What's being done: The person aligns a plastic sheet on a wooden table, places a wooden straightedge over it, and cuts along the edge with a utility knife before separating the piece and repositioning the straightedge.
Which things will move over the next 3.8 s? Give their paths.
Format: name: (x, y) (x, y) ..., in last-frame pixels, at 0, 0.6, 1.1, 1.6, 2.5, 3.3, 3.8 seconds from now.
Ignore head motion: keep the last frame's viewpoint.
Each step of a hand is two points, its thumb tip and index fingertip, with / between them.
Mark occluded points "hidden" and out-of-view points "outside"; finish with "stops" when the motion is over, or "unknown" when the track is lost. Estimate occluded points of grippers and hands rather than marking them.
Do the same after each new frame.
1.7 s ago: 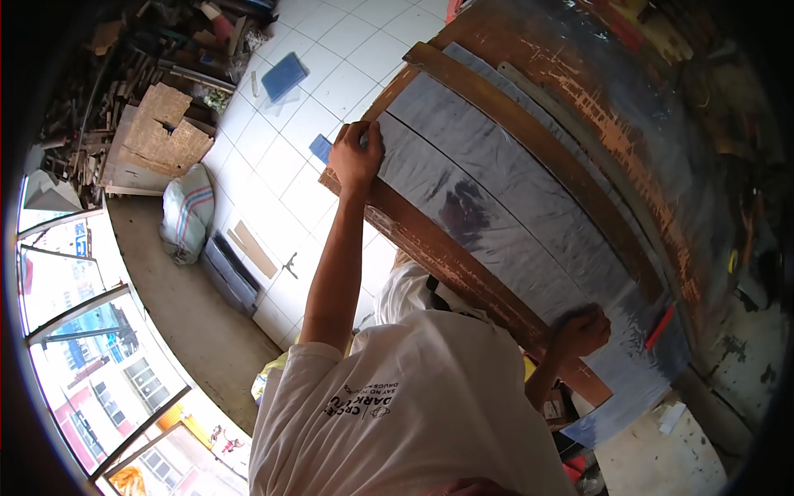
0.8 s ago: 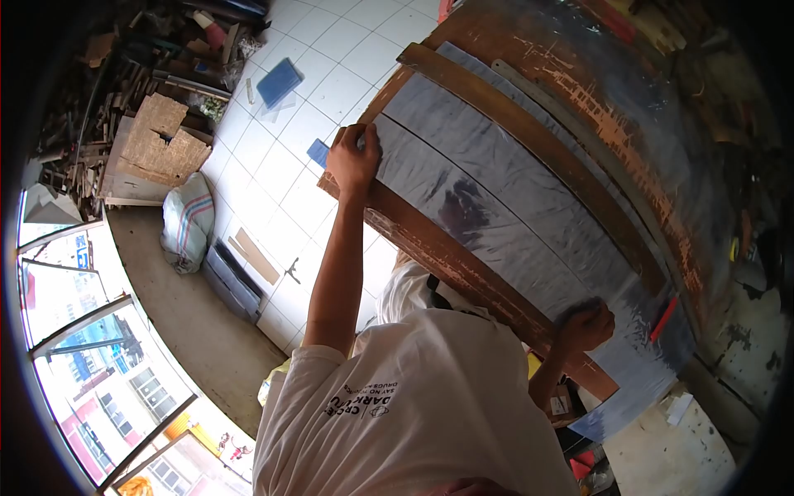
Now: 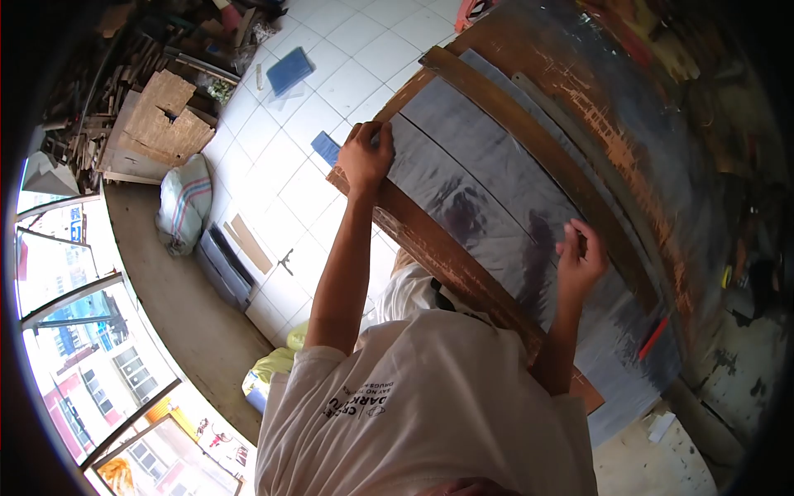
translucent bluish plastic sheet: (528, 228) (535, 218) (541, 218) (544, 219) (551, 222) (563, 226) (572, 259)
left hand: (387, 125)/(381, 126) (386, 124)/(381, 125) (386, 123)/(381, 126) (400, 134)/(381, 136) (368, 157)/(359, 147) stops
right hand: (570, 225)/(574, 221) (463, 134)/(470, 130) (449, 154)/(466, 136) (466, 131)/(470, 131) (469, 130)/(473, 132) (538, 247)/(542, 233) (609, 347)/(615, 345)

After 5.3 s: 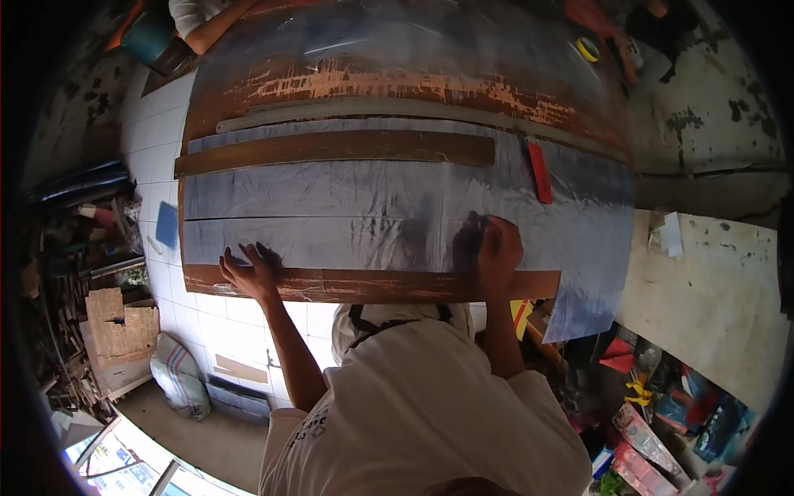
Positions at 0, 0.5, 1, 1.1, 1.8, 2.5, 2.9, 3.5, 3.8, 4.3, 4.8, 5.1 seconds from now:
translucent bluish plastic sheet: (412, 198) (420, 201) (420, 201) (420, 201) (450, 196) (422, 195) (411, 200) (410, 199) (411, 203) (409, 200) (381, 195) (376, 199)
right hand: (490, 230)/(493, 218) (530, 188)/(538, 174) (403, 155)/(393, 128) (402, 161)/(392, 133) (623, 233)/(636, 237) (625, 221)/(631, 230) (624, 222)/(629, 231) stops

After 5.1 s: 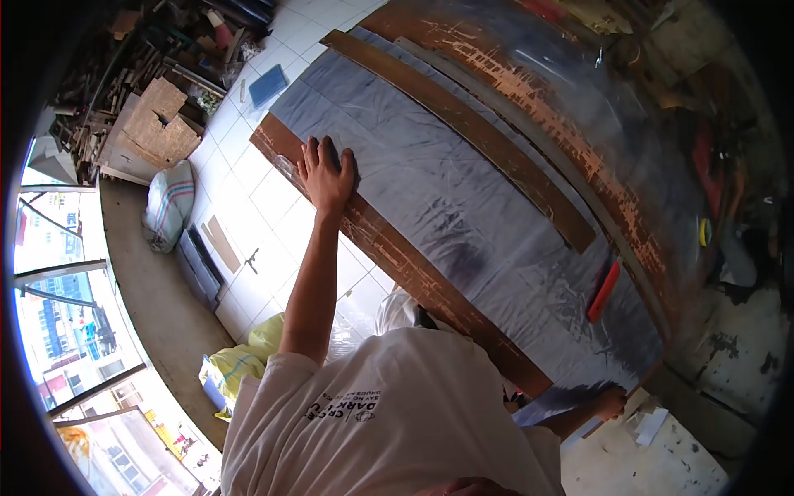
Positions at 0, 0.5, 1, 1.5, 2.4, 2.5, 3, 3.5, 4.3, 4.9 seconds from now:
brown wooden straightedge: (476, 128) (476, 128) (476, 128) (476, 128) (476, 128) (476, 128) (476, 128) (478, 126) (474, 131) (482, 268)
right hand: (625, 392)/(625, 397) (626, 391)/(624, 397) (625, 391)/(624, 396) (624, 392)/(625, 396) (635, 374)/(640, 381) (641, 341)/(652, 340) (549, 215)/(555, 212) (522, 192)/(538, 167) (547, 239)/(554, 187) (563, 360)/(572, 327)

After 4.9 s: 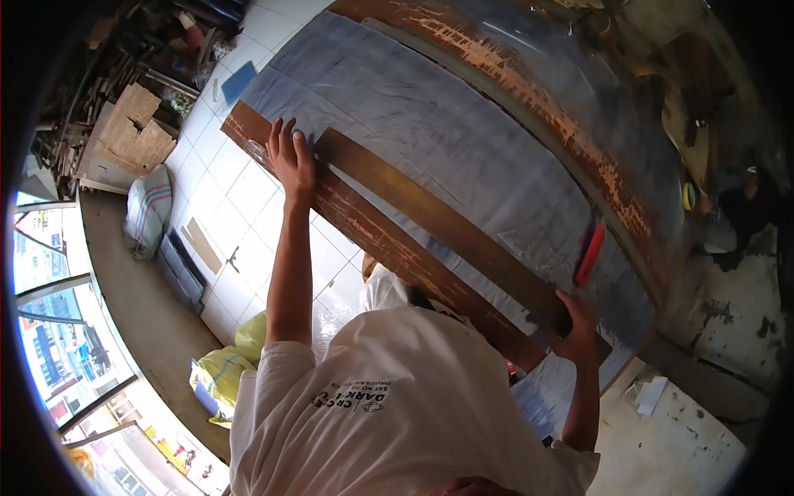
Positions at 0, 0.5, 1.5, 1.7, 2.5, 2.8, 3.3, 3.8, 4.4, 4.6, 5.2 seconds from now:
brown wooden straightedge: (462, 238) (481, 253) (490, 267) (491, 266) (489, 265) (489, 265) (493, 265) (503, 276) (501, 274) (503, 274) (489, 258)
left hand: (299, 132)/(294, 119) (439, 231)/(443, 195) (312, 161)/(301, 150) (272, 177)/(278, 167) (231, 217)/(248, 210) (360, 204)/(357, 190) (458, 231)/(469, 221) (459, 219)/(458, 218) (460, 219)/(458, 218) (444, 209)/(454, 204) (416, 213)/(408, 181)
right hand: (555, 327)/(560, 291) (559, 338)/(571, 308) (577, 343)/(587, 314) (571, 335)/(587, 313) (564, 338)/(588, 311) (569, 342)/(588, 316) (582, 349)/(590, 312) (584, 346)/(593, 312) (583, 347)/(593, 312) (582, 348)/(593, 314) (570, 347)/(587, 314)

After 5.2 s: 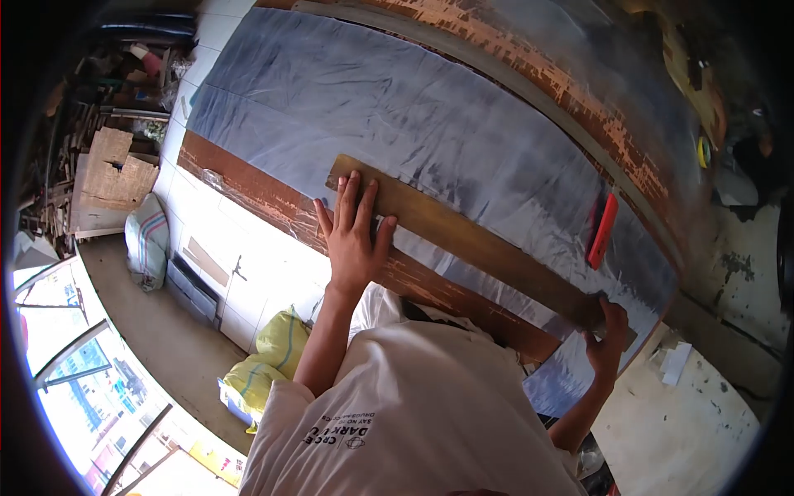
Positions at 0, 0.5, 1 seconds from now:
right hand: (587, 334)/(603, 299) (559, 317)/(583, 287) (559, 315)/(586, 292)

